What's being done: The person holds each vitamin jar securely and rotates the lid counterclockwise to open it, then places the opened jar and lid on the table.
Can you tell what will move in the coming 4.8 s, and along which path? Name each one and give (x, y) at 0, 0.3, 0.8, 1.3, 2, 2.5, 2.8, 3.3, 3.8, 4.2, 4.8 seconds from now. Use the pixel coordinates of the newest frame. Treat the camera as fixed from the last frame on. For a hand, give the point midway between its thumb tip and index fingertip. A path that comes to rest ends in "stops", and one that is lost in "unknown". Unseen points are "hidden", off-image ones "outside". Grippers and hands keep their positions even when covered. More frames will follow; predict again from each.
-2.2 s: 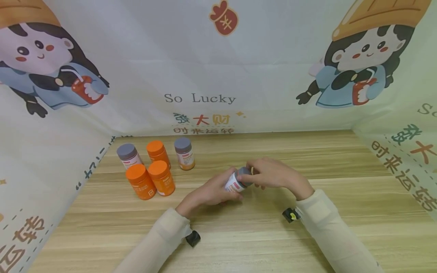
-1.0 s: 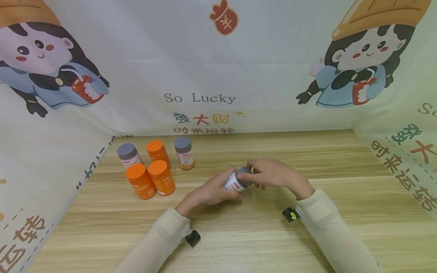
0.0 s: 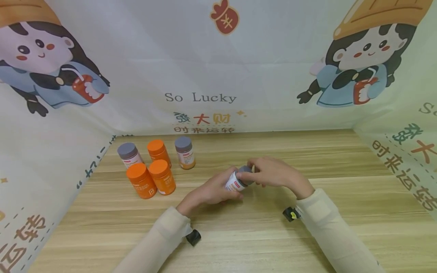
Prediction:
vitamin jar with white label: (234, 183) (234, 183) (234, 183) (234, 183) (234, 183) (234, 183) (235, 183) (235, 181) (236, 176) (243, 171) (280, 154)
gray lid with orange inside: (244, 171) (244, 171) (244, 171) (245, 172) (244, 171) (244, 171) (246, 173) (249, 169) (265, 157) (285, 143) (305, 140)
left hand: (236, 184) (236, 184) (236, 184) (236, 184) (236, 184) (237, 182) (238, 180) (236, 183) (237, 173) (243, 165) (274, 147)
right hand: (236, 173) (236, 173) (236, 173) (236, 173) (235, 173) (233, 171) (234, 173) (238, 171) (251, 158) (270, 145) (290, 137)

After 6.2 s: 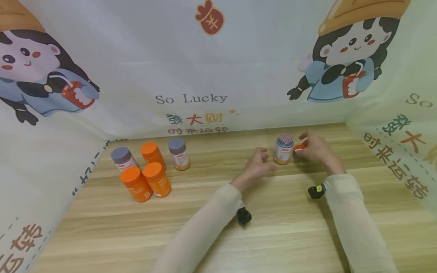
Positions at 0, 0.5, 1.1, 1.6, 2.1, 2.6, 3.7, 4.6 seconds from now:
gray lid with orange inside: (300, 148) (297, 154) stops
vitamin jar with white label and gray lid: (179, 154) (179, 154) (179, 154) (179, 154) (176, 153) (185, 154) (228, 179) (227, 180)
left hand: (262, 156) (228, 150) (194, 144) (177, 146) (177, 149) (188, 149) (233, 178) (231, 180)
right hand: (287, 144) (284, 150) (286, 144) (285, 128) (263, 136) (254, 142) (228, 162) (230, 171)

